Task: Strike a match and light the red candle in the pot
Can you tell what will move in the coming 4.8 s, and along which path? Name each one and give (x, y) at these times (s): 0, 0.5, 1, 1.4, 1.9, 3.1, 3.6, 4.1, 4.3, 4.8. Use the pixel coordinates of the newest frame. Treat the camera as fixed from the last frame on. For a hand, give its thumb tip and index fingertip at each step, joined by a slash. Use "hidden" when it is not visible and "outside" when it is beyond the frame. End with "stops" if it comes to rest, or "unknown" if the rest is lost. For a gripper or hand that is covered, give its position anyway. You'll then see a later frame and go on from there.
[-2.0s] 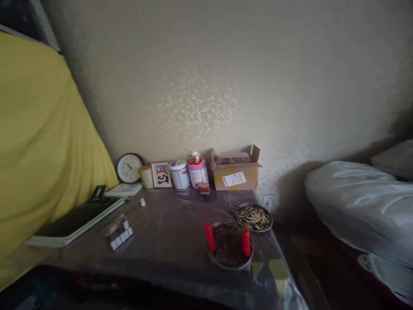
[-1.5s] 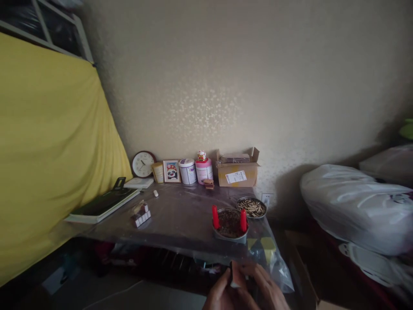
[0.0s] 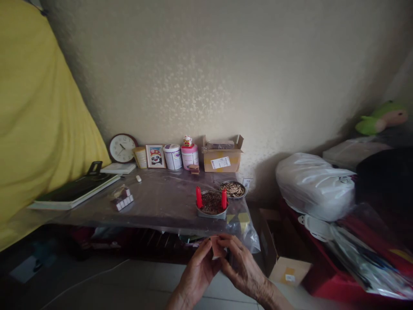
small brown matchbox: (217, 247) (218, 246) (219, 246) (218, 251) (221, 261) (221, 266) (218, 261) (218, 261) (218, 262) (218, 258)
left hand: (211, 242)/(215, 237) (213, 243)/(217, 237) (215, 244)/(219, 236) (213, 243)/(219, 242) (218, 250)/(225, 250) (219, 254)/(228, 255) (215, 250)/(224, 250) (215, 251)/(224, 249) (215, 252)/(224, 250) (215, 248)/(222, 243)
right hand: (225, 259)/(217, 245) (226, 256)/(218, 242) (226, 254)/(219, 241) (230, 241)/(227, 244) (227, 246)/(223, 248) (228, 250)/(225, 253) (229, 241)/(229, 248) (226, 245)/(227, 251) (227, 243)/(226, 249) (232, 237)/(232, 240)

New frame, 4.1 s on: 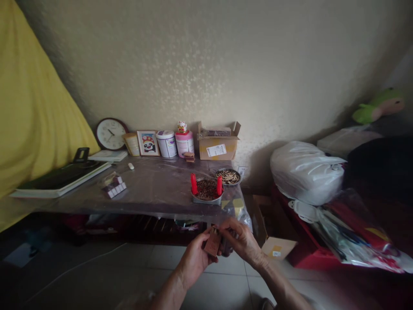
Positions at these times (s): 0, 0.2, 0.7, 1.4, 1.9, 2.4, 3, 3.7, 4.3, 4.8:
small brown matchbox: (213, 243) (213, 244) (213, 240) (212, 230) (212, 231) (214, 231) (215, 229) (216, 230) (211, 229) (210, 227)
wooden match: hidden hidden (220, 226) hidden hidden hidden hidden hidden (222, 220) (227, 214)
left hand: (210, 234)/(219, 232) (211, 235)/(219, 233) (210, 231)/(217, 227) (205, 226)/(211, 221) (205, 225)/(211, 223) (205, 224)/(214, 222) (214, 236)/(215, 223) (218, 236)/(217, 228) (211, 230)/(211, 224) (210, 230)/(210, 221)
right hand: (221, 228)/(221, 233) (222, 227)/(221, 232) (227, 221)/(227, 224) (216, 243)/(216, 218) (216, 241)/(216, 219) (218, 238)/(217, 222) (221, 235)/(219, 222) (222, 234)/(221, 221) (229, 220)/(227, 216) (232, 217)/(230, 210)

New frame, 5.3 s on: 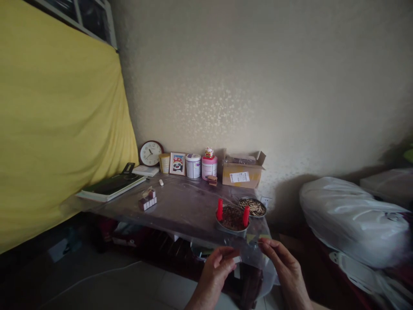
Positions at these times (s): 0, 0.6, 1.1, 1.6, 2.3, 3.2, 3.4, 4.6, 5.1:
small brown matchbox: (233, 257) (232, 256) (233, 257) (232, 257) (230, 255) (231, 258) (232, 257) (241, 267) (242, 268)
wooden match: (254, 243) (240, 254) (241, 255) (240, 254) (249, 253) (271, 241) (270, 240) (262, 212) (257, 205)
left hand: (235, 260)/(235, 251) (231, 259)/(232, 252) (232, 259)/(233, 251) (231, 258)/(233, 251) (230, 256)/(232, 252) (227, 256)/(229, 255) (227, 256)/(231, 256) (237, 264)/(237, 263) (237, 265)/(237, 265)
right hand: (263, 246)/(262, 243) (249, 265)/(242, 256) (250, 265)/(244, 259) (250, 264)/(244, 260) (257, 267)/(252, 261) (279, 247)/(276, 249) (278, 247)/(274, 249) (271, 217)/(271, 217) (264, 207)/(262, 209)

